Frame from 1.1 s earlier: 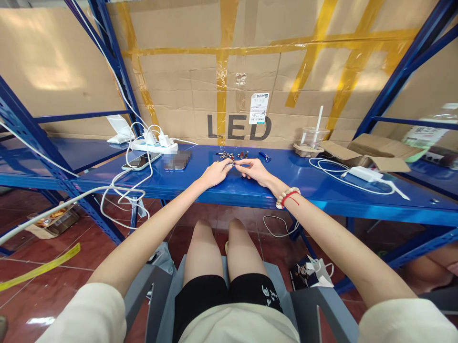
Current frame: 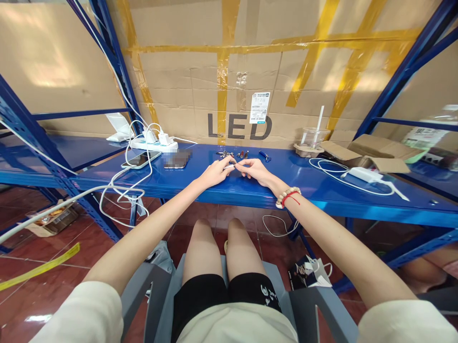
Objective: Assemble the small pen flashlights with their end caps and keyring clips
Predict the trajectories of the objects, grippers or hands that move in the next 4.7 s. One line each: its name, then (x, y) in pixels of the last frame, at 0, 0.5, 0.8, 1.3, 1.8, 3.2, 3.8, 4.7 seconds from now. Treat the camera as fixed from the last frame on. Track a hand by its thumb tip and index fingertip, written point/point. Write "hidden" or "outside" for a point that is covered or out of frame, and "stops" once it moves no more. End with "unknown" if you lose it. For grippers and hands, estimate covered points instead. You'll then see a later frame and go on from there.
small end cap with keyring clip: (235, 165) (236, 162) (235, 161) (236, 162) (236, 164) (238, 160) (236, 159) (243, 181)
right hand: (233, 166)/(236, 170) (233, 162)/(239, 170) (234, 162)/(234, 160) (233, 165)/(235, 166) (234, 167)/(235, 165) (235, 159)/(239, 166) (235, 162)/(234, 159) (232, 166)/(234, 167)

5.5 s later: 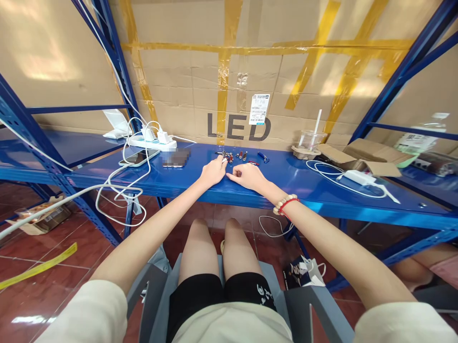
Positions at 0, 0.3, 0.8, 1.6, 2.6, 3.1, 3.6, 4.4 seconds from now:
small end cap with keyring clip: (235, 173) (233, 170) (234, 159) (236, 163) (241, 184) (236, 176) (232, 169) (236, 161)
left hand: (227, 160)/(225, 164) (228, 161)/(226, 164) (229, 165)/(230, 165) (233, 165)/(238, 163) (226, 162)/(228, 162) (228, 162)/(229, 162) (229, 162)/(230, 162) (234, 164)/(236, 163)
right hand: (228, 175)/(236, 180) (231, 170)/(234, 169) (237, 164)/(232, 159) (236, 166)/(236, 154) (227, 173)/(230, 173) (226, 178)/(235, 180) (231, 171)/(232, 171) (235, 161)/(238, 163)

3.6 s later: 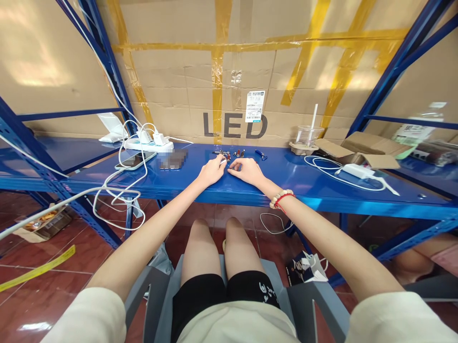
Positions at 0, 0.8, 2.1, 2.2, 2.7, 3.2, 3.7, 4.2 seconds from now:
small end cap with keyring clip: (230, 169) (233, 160) (233, 157) (233, 157) (232, 160) (233, 166) stops
right hand: (229, 170)/(230, 170) (231, 160)/(235, 162) (234, 158)/(235, 152) (233, 158)/(234, 152) (232, 163)/(232, 160) (231, 169)/(233, 167) stops

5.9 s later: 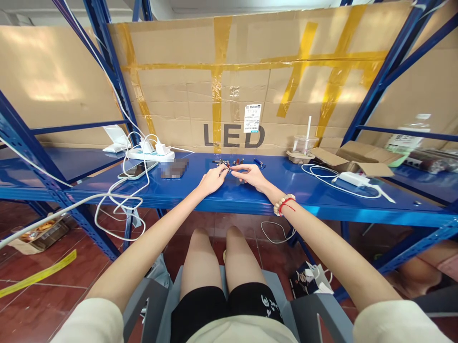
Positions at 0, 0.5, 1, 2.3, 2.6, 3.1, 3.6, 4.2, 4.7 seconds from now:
right hand: (231, 173)/(229, 169) (231, 174)/(231, 171) (231, 174)/(231, 173) (231, 172)/(230, 170) (231, 176)/(233, 175) (230, 178)/(235, 178) (229, 177)/(235, 178) (229, 172)/(233, 176) (231, 173)/(231, 172)

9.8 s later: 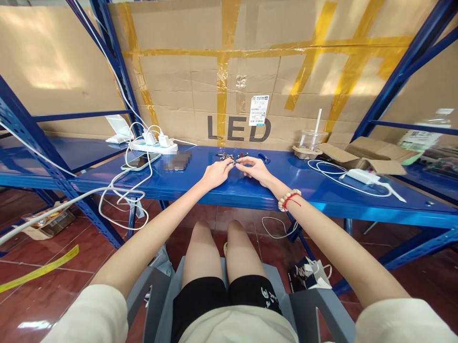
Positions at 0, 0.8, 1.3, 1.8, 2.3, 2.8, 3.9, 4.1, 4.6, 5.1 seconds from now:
right hand: (234, 165)/(235, 162) (235, 168)/(234, 165) (234, 171)/(237, 170) (234, 172)/(238, 172) (234, 169)/(239, 173) (234, 166)/(240, 172) (235, 166)/(234, 165) (235, 167)/(235, 166) (235, 167)/(237, 169) (234, 171)/(239, 173)

